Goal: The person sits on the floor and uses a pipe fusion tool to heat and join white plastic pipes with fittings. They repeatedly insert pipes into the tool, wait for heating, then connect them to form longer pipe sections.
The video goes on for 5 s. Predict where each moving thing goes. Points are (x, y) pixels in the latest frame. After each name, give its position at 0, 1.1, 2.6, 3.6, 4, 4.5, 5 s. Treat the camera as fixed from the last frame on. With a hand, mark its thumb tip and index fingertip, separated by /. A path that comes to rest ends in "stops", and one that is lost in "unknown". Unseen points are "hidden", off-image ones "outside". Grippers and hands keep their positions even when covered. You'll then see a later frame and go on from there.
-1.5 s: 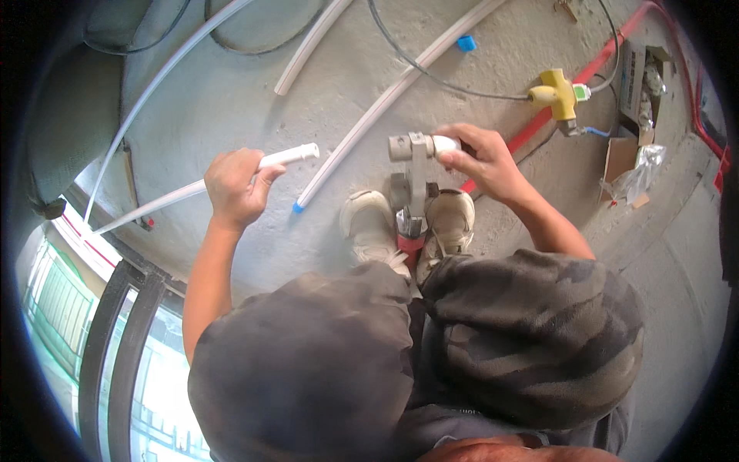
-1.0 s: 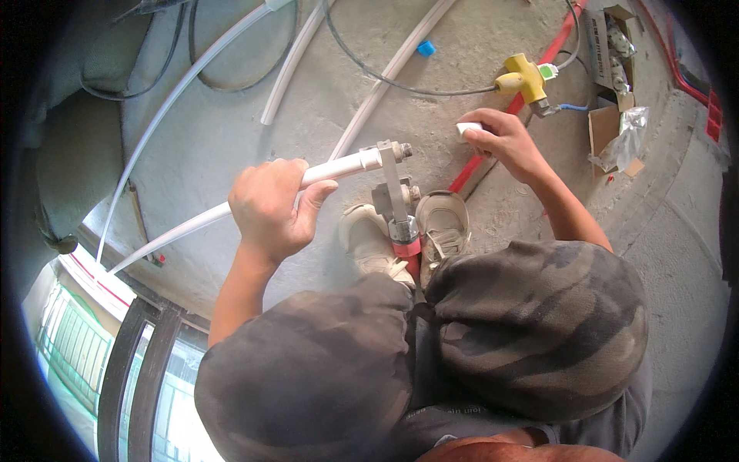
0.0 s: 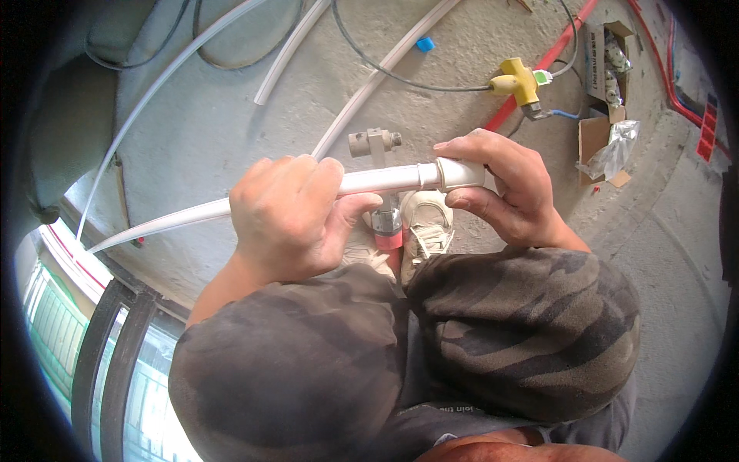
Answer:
white plastic pipe with red stripe: (229, 207) (242, 209) (244, 223) (145, 325) (188, 324) (174, 278) (219, 248)
white pipe coupling: (460, 173) (452, 172) (457, 202) (173, 301) (231, 312) (368, 236) (400, 208)
left hand: (367, 200)/(329, 196) (377, 200)/(344, 193) (383, 213)/(349, 205) (209, 338)/(128, 209) (248, 348)/(170, 231) (353, 238)/(338, 181) (392, 223)/(381, 181)
right hand: (448, 200)/(444, 152) (436, 196)/(431, 146) (498, 85)/(361, 106) (462, 206)/(450, 158) (411, 319)/(419, 301) (477, 361)/(455, 330) (448, 319)/(439, 281)

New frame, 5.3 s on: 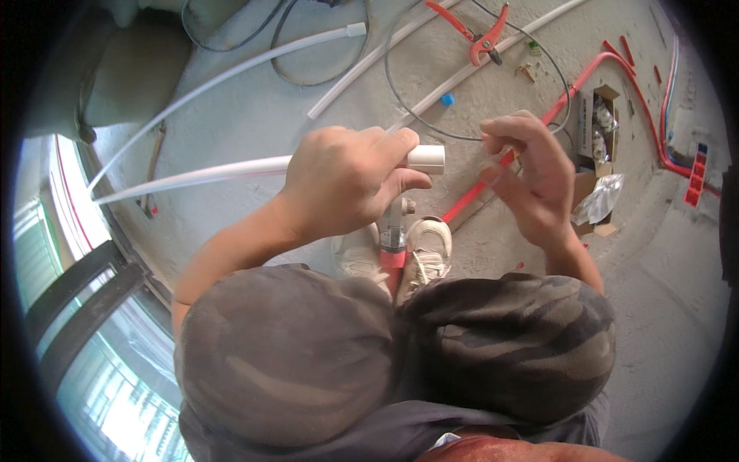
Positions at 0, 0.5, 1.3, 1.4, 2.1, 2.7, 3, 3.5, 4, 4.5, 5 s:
white plastic pipe with red stripe: (271, 165) (264, 177) (284, 195) (282, 193) (282, 189) (271, 187) (271, 181) (243, 170) (236, 176) (255, 157) (283, 150)
white pipe coupling: (426, 159) (470, 166) (485, 194) (486, 193) (484, 190) (476, 189) (480, 183) (455, 164) (452, 163) (476, 136) (490, 132)
left hand: (416, 186)/(410, 146) (365, 189)/(355, 164) (382, 212)/(366, 201) (381, 210)/(365, 198) (378, 202)/(363, 194) (381, 202)/(348, 196) (377, 195)/(360, 188) (377, 167)/(352, 163) (373, 161)/(343, 160) (381, 154)/(347, 151) (404, 149)/(370, 146)
right hand: (480, 174)/(481, 130) (483, 175)/(468, 147) (499, 140)/(464, 181) (496, 143)/(468, 181) (504, 140)/(459, 169) (503, 146)/(463, 183) (503, 147)/(461, 175) (442, 173)/(438, 147) (440, 182)/(426, 114) (457, 166)/(451, 121) (492, 127)/(461, 92)

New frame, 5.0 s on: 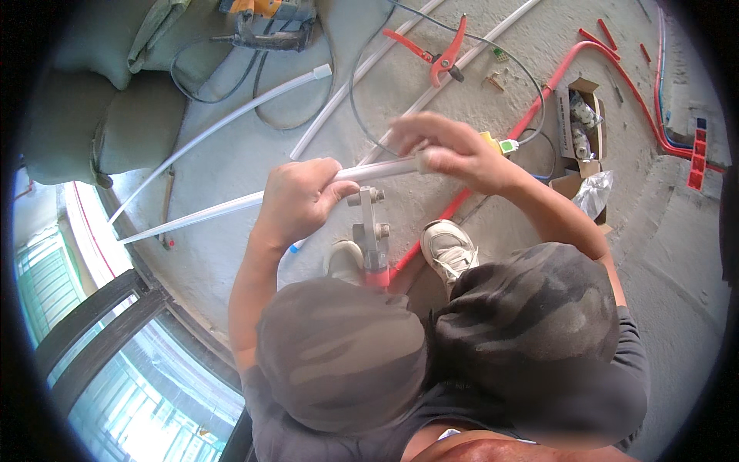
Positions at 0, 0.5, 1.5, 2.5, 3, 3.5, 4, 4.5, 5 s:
white plastic pipe with red stripe: (256, 199) (267, 207) (247, 226) (335, 94) (307, 184) (330, 241) (296, 190) (185, 241) (192, 200)
white pipe coupling: (427, 161) (460, 166) (335, 226) hidden hidden hidden hidden hidden hidden
left hand: (356, 186)/(328, 186) (370, 196)/(341, 193) (296, 217)/(252, 215) (312, 118)/(290, 137) (251, 260)/(241, 277) (287, 325)/(275, 328) (294, 323)/(294, 337) (262, 330)/(269, 342) (270, 322)/(274, 331)
right hand: (424, 157)/(399, 126) (461, 94)/(415, 103) (443, 218)/(425, 133) (617, 34)/(579, 9) outside outside (420, 247)/(417, 244) (404, 299)/(405, 295) (390, 299)/(392, 301)

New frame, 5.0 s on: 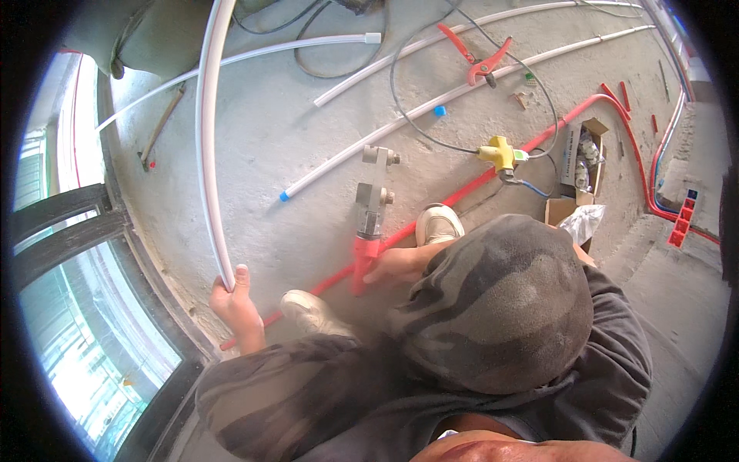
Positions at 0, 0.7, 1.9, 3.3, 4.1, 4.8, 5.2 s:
white plastic pipe with red stripe: (207, 104) (250, 39) (273, 60) (391, 124) (405, 99) (436, 60) (448, 69)
white pipe coupling: hidden hidden hidden (597, 32) (590, 13) hidden hidden
white plastic pipe with end fitting: (231, 60) (231, 60) (231, 60) (231, 60) (239, 48) outside (277, 83)
red pipe cutter: (480, 68) (483, 68) (543, 62) stops
grey power cord: (395, 95) (395, 95) (484, 93) stops
left hand: (239, 264)/(239, 277) (209, 247)/(206, 263) (208, 240)/(199, 259) (263, 200)/(259, 192) (269, 173)/(267, 171) (328, 84)/(317, 67) (203, 109)/(184, 111)
right hand: (375, 274)/(373, 279) (462, 54)/(484, 29) (480, 77)/(477, 74) (487, 62)/(502, 73) (379, 26)/(386, 24) (439, 13)/(452, 8) (566, 71)/(565, 62)

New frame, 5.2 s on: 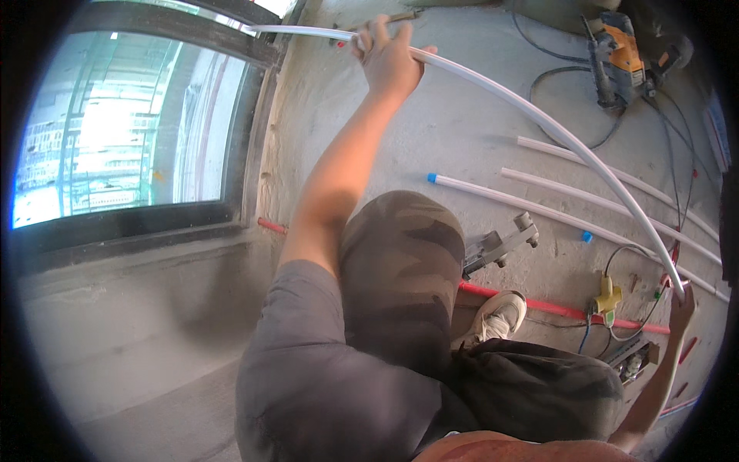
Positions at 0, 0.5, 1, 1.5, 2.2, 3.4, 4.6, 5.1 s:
white plastic pipe with end fitting: (508, 96) (497, 136) (471, 141) (462, 140) (454, 138) (402, 132) (373, 124) (382, 125)
left hand: (429, 52)/(412, 38) (484, 135)/(475, 131) (407, 137)/(399, 135) (394, 136)/(389, 134) (390, 136)/(382, 134) (389, 143)/(387, 139) (373, 146)/(362, 122) (385, 141)/(374, 121)
right hand: (679, 287)/(685, 280) (695, 243)/(701, 229) (666, 211)/(669, 193) (654, 201)/(656, 186) (650, 197)/(652, 181) (620, 192)/(620, 175) (544, 154)/(537, 133) (513, 148)/(507, 128)

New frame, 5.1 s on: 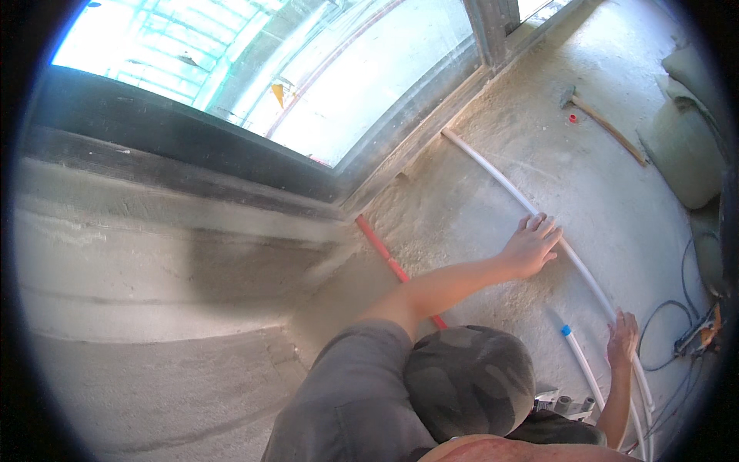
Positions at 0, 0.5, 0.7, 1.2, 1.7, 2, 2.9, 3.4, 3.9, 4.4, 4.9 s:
white plastic pipe with end fitting: (563, 243) (556, 234) (563, 244) (561, 243) (549, 242) (548, 236) (588, 279) (587, 285) (579, 275) (554, 249) (561, 247)
left hand: (551, 255)/(558, 230) (540, 225)/(543, 220) (545, 229)/(547, 226) (534, 225)/(536, 218) (516, 208)/(519, 203) (517, 204)/(522, 203) (528, 209)/(534, 206) (566, 335)/(576, 324) (583, 348)/(594, 330) (582, 303)/(588, 300) (578, 281)/(583, 276)
right hand: (613, 329)/(621, 311) (594, 296)/(600, 273) (593, 292)/(598, 271) (590, 294)/(597, 281) (571, 281)/(578, 267) (560, 265)/(559, 256) (623, 363)/(630, 354) (614, 356)/(625, 343) (613, 359)/(621, 350) (615, 356)/(622, 350) (625, 370)/(634, 364)

